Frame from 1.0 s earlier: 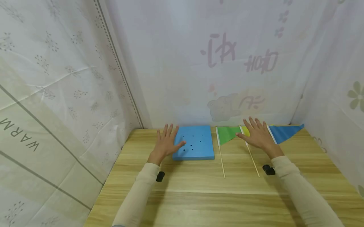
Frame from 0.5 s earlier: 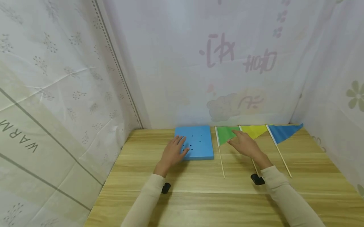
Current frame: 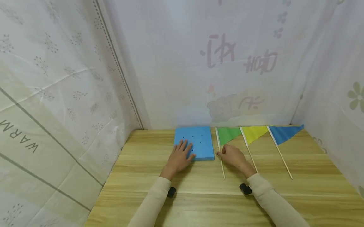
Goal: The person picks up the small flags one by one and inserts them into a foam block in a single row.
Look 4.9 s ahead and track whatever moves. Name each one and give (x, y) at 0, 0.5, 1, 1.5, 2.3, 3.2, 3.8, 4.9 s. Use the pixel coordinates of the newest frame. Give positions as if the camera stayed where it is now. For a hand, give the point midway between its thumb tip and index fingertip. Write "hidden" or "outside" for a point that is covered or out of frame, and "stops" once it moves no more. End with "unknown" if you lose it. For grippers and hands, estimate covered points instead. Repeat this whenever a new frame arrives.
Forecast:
green pennant flag on a stick: (224, 136) (222, 135) (222, 135) (224, 131) (215, 106) (191, 94) (177, 101) (176, 106)
right hand: (217, 155) (219, 157) (219, 158) (220, 153) (210, 136) (188, 121) (177, 121) (176, 125)

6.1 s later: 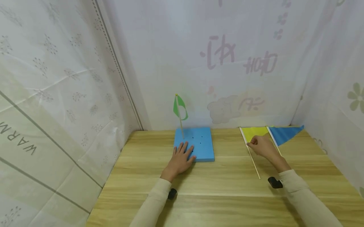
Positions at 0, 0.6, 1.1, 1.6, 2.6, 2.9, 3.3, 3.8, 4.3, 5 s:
yellow pennant flag on a stick: (249, 133) (249, 135) (249, 135) (250, 128) (230, 105) (221, 101) (209, 96) (195, 94) (188, 100) (191, 104)
right hand: (245, 146) (250, 161) (251, 161) (249, 156) (224, 139) (216, 134) (204, 128) (192, 124) (187, 124) (187, 128)

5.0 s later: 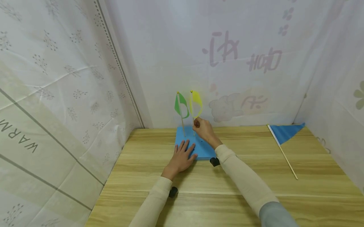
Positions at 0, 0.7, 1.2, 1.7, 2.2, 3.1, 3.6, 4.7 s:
blue pennant flag on a stick: (282, 134) (282, 134) (282, 134) (282, 134) (282, 134) (284, 134) (285, 135) (278, 121)
right hand: (189, 126) (205, 124) (241, 122) (268, 128) (279, 144) unknown

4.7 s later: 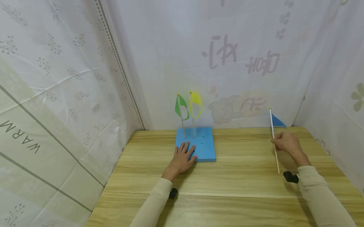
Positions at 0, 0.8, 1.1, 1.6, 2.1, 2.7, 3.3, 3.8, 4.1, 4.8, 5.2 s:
blue pennant flag on a stick: (276, 122) (271, 108) (269, 103) (267, 100) (262, 101) (254, 99) (245, 96) (237, 95) (230, 95) (217, 96) (209, 97)
right hand: (270, 143) (264, 136) (262, 133) (257, 129) (252, 126) (244, 122) (236, 119) (228, 117) (221, 117) (209, 117) (202, 117)

